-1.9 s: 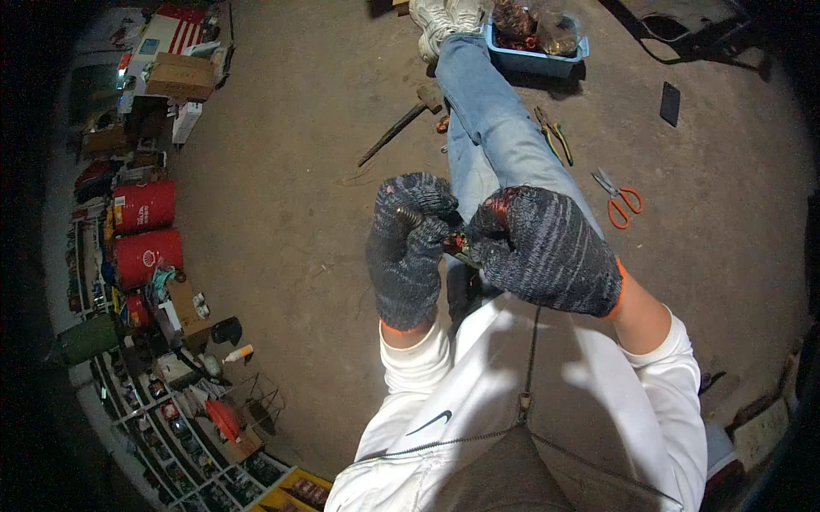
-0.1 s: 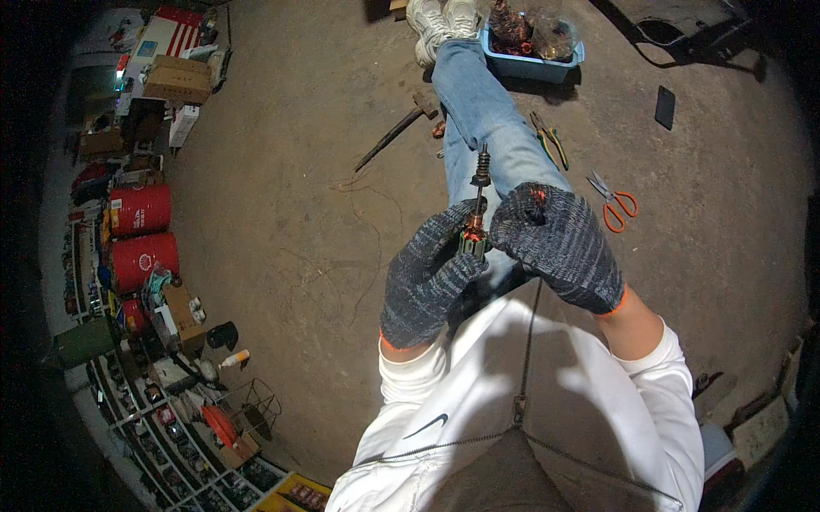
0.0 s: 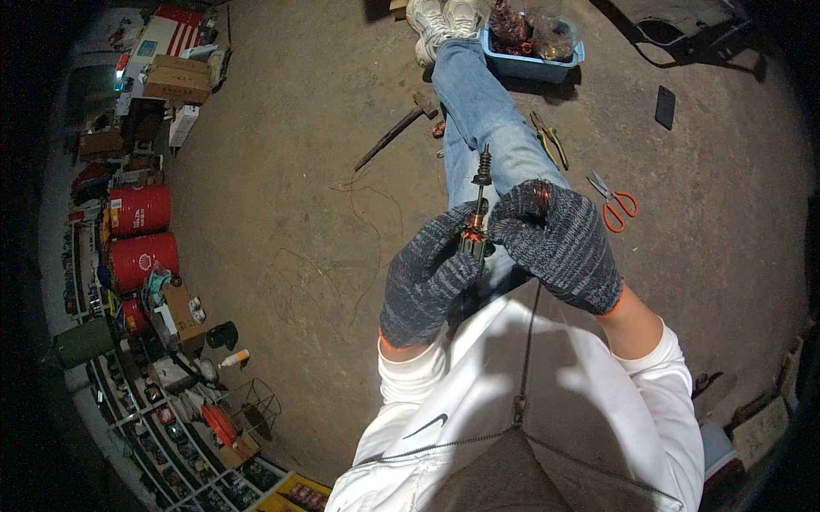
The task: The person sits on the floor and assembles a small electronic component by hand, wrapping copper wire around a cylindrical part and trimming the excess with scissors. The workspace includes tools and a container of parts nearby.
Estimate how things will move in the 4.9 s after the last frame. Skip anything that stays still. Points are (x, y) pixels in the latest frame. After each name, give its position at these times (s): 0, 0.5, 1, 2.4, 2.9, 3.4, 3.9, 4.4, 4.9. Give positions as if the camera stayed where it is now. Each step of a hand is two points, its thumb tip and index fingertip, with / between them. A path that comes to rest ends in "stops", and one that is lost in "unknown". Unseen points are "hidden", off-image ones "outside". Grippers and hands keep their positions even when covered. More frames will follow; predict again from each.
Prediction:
small motor armature with shaft: (474, 234) (470, 243) (462, 235) (405, 226) (340, 237) (452, 236) (441, 211) (468, 238) (447, 246)
coil of copper wire: (543, 193) (535, 229) (552, 210) hidden (574, 160) (559, 164) (577, 200) hidden hidden
left hand: (475, 262)/(466, 216) (469, 261)/(472, 221) (461, 258)/(459, 217) (414, 223)/(415, 227) (373, 215)/(390, 205) (484, 241)/(492, 229) (484, 212)/(481, 181) (501, 229)/(504, 223) (463, 235)/(462, 236)
right hand: (503, 232)/(497, 218) (489, 250)/(479, 223) (503, 230)/(498, 210) (682, 140)/(670, 118) (537, 166)/(534, 148) (562, 169)/(540, 161) (585, 163)/(566, 161) (546, 194)/(530, 172) (476, 233)/(471, 201)

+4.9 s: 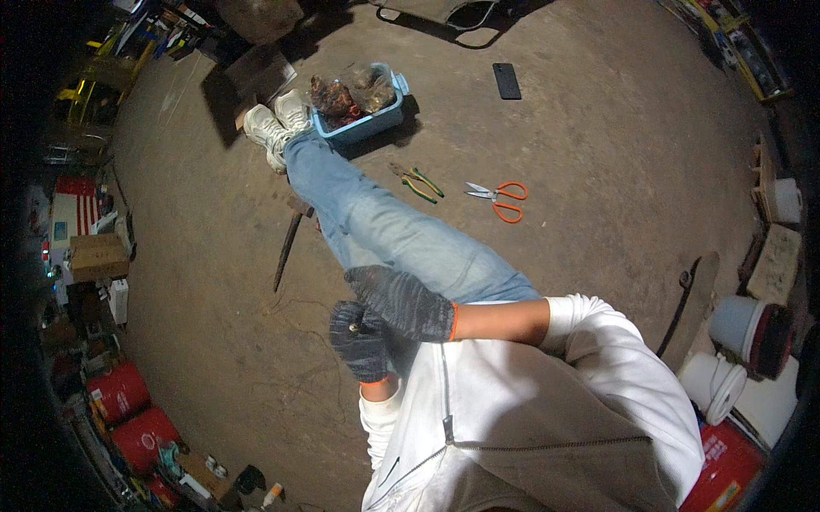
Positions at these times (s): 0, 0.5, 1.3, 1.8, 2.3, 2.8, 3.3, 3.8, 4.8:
small motor armature with shaft: (355, 328) (318, 324) (309, 321) (326, 294) (289, 298) (349, 319) (364, 322) (370, 341) (372, 299)
coil of copper wire: hidden hidden (359, 284) (360, 276) (392, 220) (386, 242) (392, 285) stops
left hand: (364, 311)/(362, 313) (351, 312)/(349, 302) (342, 305)/(341, 293) (357, 288)/(358, 287) (307, 294)/(310, 274) (349, 326)/(363, 323) (362, 335)/(348, 323) (359, 366)/(358, 338) (363, 316)/(356, 297)
right hand: (368, 307)/(350, 283) (347, 322)/(334, 320) (367, 328)/(339, 296) (356, 281)/(336, 271) (387, 271)/(358, 254) (387, 300)/(355, 291) (394, 319)/(370, 324) (404, 313)/(378, 327) (393, 300)/(376, 312)

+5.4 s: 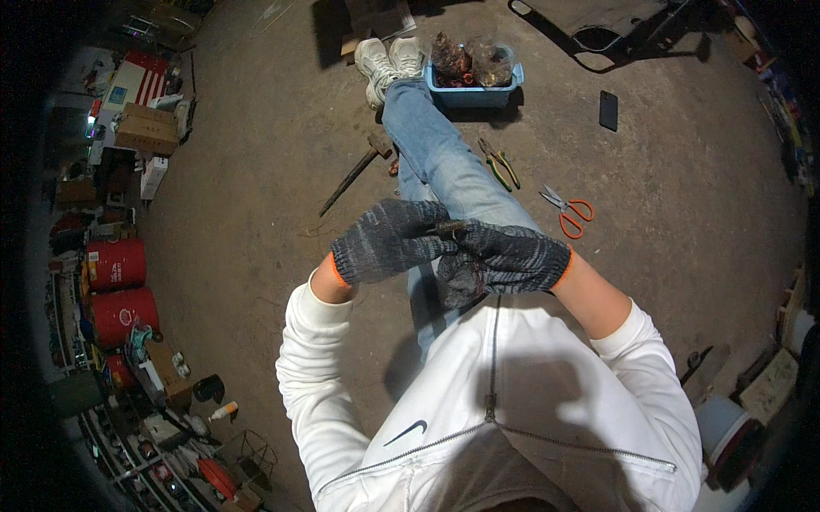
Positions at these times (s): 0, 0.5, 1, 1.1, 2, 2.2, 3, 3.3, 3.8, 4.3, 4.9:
small motor armature with shaft: (446, 229) (444, 223) (457, 210) (458, 203) (421, 197) (443, 204) (469, 257) (473, 265) (480, 270) (510, 282) (508, 283)
coil of copper wire: (480, 268) (469, 245) (474, 261) (475, 259) (486, 241) (518, 196) (530, 174) (528, 170) (526, 171) (533, 168) (538, 171)
left hand: (442, 250)/(441, 225) (448, 245)/(446, 220) (465, 270)/(458, 200) (466, 267)/(458, 197) (438, 232)/(441, 221) (458, 231)/(461, 231) (472, 275)/(475, 258) (478, 282)/(480, 260) (485, 285)/(486, 263) (499, 268)/(486, 236) (513, 271)/(482, 203)
right hand: (464, 244)/(438, 253) (465, 260)/(437, 273) (468, 264)/(444, 246) (465, 265)/(442, 247) (499, 281)/(455, 280) (514, 225)/(479, 196) (490, 202)/(479, 148) (483, 207)/(475, 142) (491, 202)/(475, 149) (524, 184)/(490, 134) (496, 201)/(481, 144)

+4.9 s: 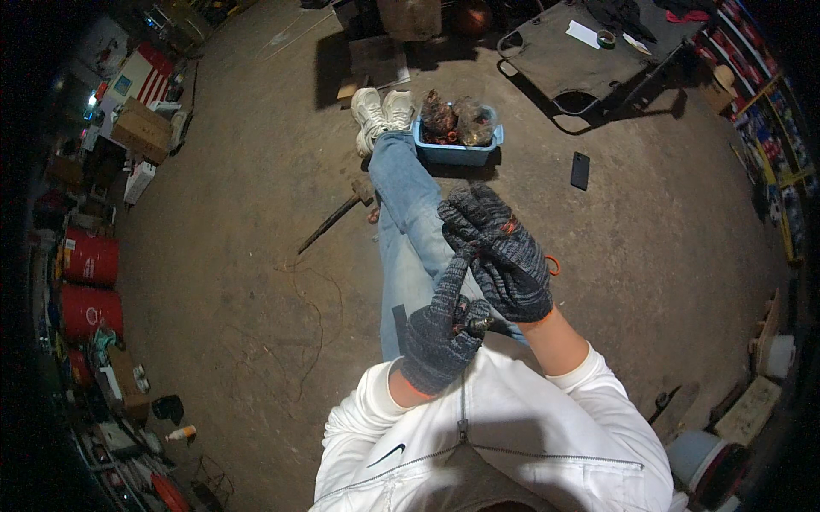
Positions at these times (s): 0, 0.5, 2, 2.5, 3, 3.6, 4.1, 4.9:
small motor armature with shaft: (478, 324) (466, 312) (358, 238) (365, 197) (413, 202) (438, 244) (429, 270) (435, 290)
coil of copper wire: (509, 227) (505, 233) (475, 262) (470, 265) (467, 285) (508, 214) (501, 237) (519, 214)
left hand: (482, 315)/(459, 253) (483, 304)/(466, 251) (388, 257)/(392, 247) (397, 203)/(403, 207) (438, 209)/(440, 220) (460, 266)/(462, 255) (444, 294)/(446, 282) (440, 308)/(447, 294)
right hand: (471, 251)/(463, 202) (471, 285)/(450, 214) (468, 282)/(449, 258) (477, 271)/(446, 272) (480, 241)/(447, 269) (550, 202)/(483, 172) (465, 279)/(457, 234) (582, 190)/(502, 165)

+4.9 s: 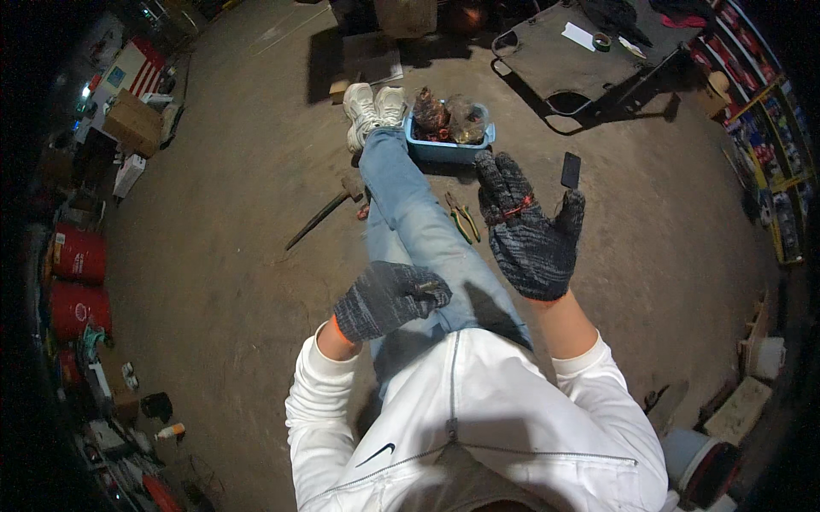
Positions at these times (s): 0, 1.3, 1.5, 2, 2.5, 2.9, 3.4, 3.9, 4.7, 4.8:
small motor armature with shaft: (427, 287) (481, 195) (481, 203) (435, 201) (418, 244) (433, 264) (415, 298) (401, 273) (330, 290) (323, 292)
coil of copper wire: (512, 211) hidden hidden (504, 281) (507, 237) (476, 239) (499, 213) (524, 201) (559, 185) (559, 183)
left hand: (432, 305)/(439, 292) (475, 221)/(470, 209) (470, 230)/(469, 215) (435, 233)/(432, 223) (449, 262)/(454, 270) (449, 271)/(448, 264) (428, 306)/(427, 288) (424, 292)/(425, 286) (381, 287)/(389, 301) (353, 281)/(362, 289)
right hand: (577, 189)/(497, 162) (454, 270)/(429, 244) (458, 272)/(432, 256) (510, 286)/(489, 274) (471, 235)/(452, 200) (446, 253)/(432, 219) (476, 228)/(468, 200) (589, 214)/(553, 190) (559, 185)/(553, 173) (555, 197)/(545, 196)

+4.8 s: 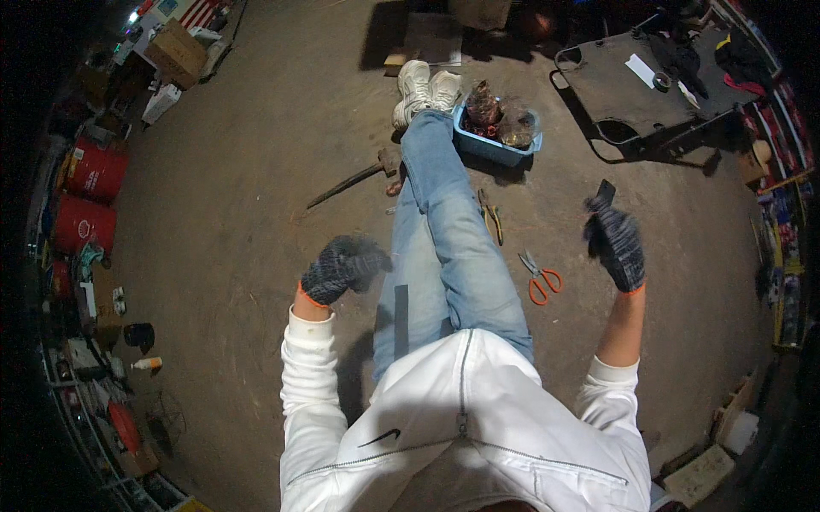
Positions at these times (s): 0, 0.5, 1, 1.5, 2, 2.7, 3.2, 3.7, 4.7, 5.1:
small motor armature with shaft: (343, 260) (381, 265) (384, 212) (429, 248) (422, 263) (428, 284) (359, 238) (369, 244) (475, 281) (462, 269)
coil of copper wire: (600, 209) (605, 193) (479, 328) (481, 294) (512, 256) (532, 219) (548, 214) (555, 214) (527, 238) (510, 242)
left hand: (378, 256)/(384, 266) (404, 282)/(405, 279) (407, 231)/(411, 226) (444, 273)/(443, 264) (446, 282)/(450, 271) (443, 289)/(445, 280) (380, 240)/(396, 240) (410, 253)/(409, 244) (489, 269)/(492, 251) (474, 259)/(469, 241)
right hand: (593, 221)/(583, 218) (655, 207)/(616, 160) (497, 335)/(460, 300) (490, 316)/(484, 302) (511, 280)/(503, 261) (563, 220)/(516, 181) (610, 199)/(554, 161) (598, 197)/(588, 168) (566, 221)/(569, 188) (542, 222)/(524, 183)

